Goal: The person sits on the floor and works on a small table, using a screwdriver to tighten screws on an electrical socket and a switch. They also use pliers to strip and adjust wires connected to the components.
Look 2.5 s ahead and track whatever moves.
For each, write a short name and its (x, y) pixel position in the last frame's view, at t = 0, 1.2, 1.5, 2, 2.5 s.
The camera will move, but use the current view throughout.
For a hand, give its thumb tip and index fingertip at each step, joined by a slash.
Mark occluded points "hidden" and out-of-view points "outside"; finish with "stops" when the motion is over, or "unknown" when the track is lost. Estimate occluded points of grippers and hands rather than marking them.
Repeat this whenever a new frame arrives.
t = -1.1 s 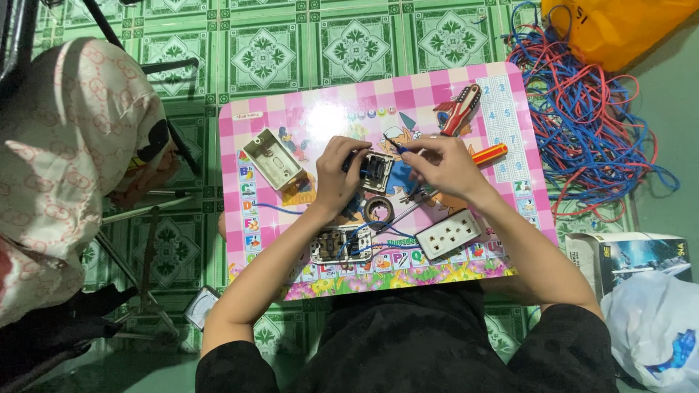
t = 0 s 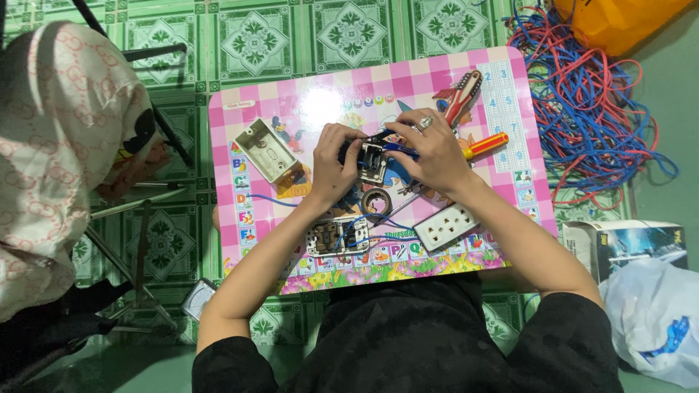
right hand: (388, 149)/(387, 124) (392, 144)/(393, 139) (394, 139)/(393, 139) (398, 149)/(394, 130) (392, 145)/(386, 117)

